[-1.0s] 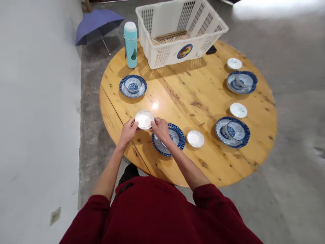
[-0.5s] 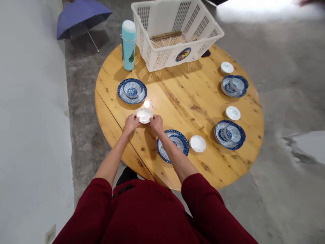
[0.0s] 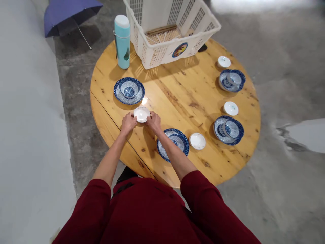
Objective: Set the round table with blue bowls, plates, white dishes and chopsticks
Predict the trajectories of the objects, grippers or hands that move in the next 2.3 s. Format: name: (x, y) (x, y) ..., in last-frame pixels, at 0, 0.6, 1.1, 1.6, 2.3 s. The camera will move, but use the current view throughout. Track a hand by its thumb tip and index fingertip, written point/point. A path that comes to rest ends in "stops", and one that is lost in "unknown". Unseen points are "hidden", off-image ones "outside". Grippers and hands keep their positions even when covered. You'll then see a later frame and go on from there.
left hand: (136, 117)/(136, 117) (136, 115)/(136, 114) (127, 128)/(128, 130) (169, 150)/(167, 146) (261, 208)/(256, 208)
right hand: (148, 117)/(147, 113) (148, 115)/(147, 113) (154, 155)/(150, 148) (205, 197)/(199, 188) (245, 222)/(232, 213)

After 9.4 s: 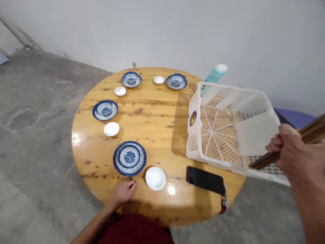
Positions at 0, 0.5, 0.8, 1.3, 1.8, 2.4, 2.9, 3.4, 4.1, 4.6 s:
bundle of wooden chopsticks: (289, 144) (125, 200) (124, 190) (127, 192) (113, 202) (118, 205) (124, 209) (117, 187) (147, 193) (147, 191)
pair of wooden chopsticks: hidden hidden hidden hidden hidden hidden hidden (165, 183) (161, 166) (161, 164)
left hand: (136, 183)/(134, 193) (130, 211)/(138, 185) (130, 197)/(131, 194) (131, 197)/(128, 198) (127, 202)/(129, 203) (128, 205)/(134, 201) (134, 210)/(134, 207) (132, 184)/(131, 184) (151, 201)/(147, 205) (151, 196)/(149, 201)

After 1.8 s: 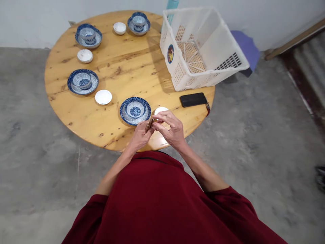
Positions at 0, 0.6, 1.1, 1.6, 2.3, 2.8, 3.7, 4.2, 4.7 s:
bundle of wooden chopsticks: (149, 125) (153, 124) (158, 124) (139, 128) (161, 127) (160, 127) (147, 134) (137, 142) (103, 163)
pair of wooden chopsticks: hidden hidden hidden (168, 117) (158, 113) (158, 112) (161, 116) stops
left hand: (156, 126)/(156, 130) (158, 125)/(159, 126) (164, 125)/(161, 130) (150, 121)/(148, 124) (166, 131)/(165, 134) (165, 128)/(165, 132) (155, 119)/(156, 123) (144, 127)/(145, 136) (112, 149)/(118, 153)
right hand: (155, 123)/(151, 118) (159, 122)/(155, 122) (163, 122)/(161, 123) (179, 95)/(181, 98) (158, 100)/(162, 99) (161, 98)/(163, 98) (163, 102)/(161, 105) (140, 124)/(135, 122) (99, 149)/(105, 148)

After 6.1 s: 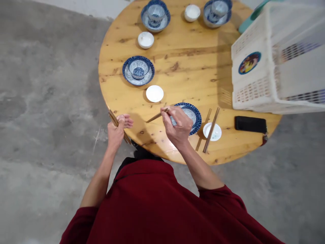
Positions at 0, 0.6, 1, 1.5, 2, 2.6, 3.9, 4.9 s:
bundle of wooden chopsticks: (120, 127) (106, 124) (86, 135) (84, 135) (102, 119) (122, 103) (124, 103) (128, 101)
pair of wooden chopsticks: (159, 115) (129, 117) (109, 128) (104, 130) (124, 115) (150, 94) (153, 92) (154, 92)
left hand: (123, 115)/(129, 118) (113, 122)/(118, 125) (95, 138)/(97, 145) (92, 138)/(95, 144) (110, 123)/(110, 130) (134, 102)/(132, 108) (138, 101)/(136, 107) (139, 102)/(135, 107)
right hand: (160, 113)/(157, 112) (145, 96)/(146, 100) (124, 108)/(130, 110) (120, 111)/(126, 112) (141, 99)/(143, 101) (170, 77)/(169, 80) (167, 75)/(167, 80) (165, 78)/(167, 80)

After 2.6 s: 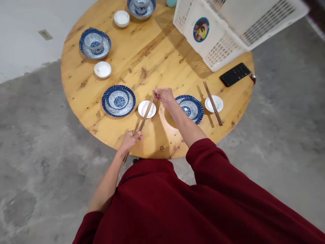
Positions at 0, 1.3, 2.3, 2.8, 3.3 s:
bundle of wooden chopsticks: (131, 141) (132, 138) (134, 134) (136, 131) (133, 128)
pair of wooden chopsticks: (146, 114) (146, 109) stops
left hand: (142, 132)/(142, 138) (143, 128)/(144, 133) (144, 128)/(143, 134) (144, 129)/(142, 135) (139, 125)/(139, 132)

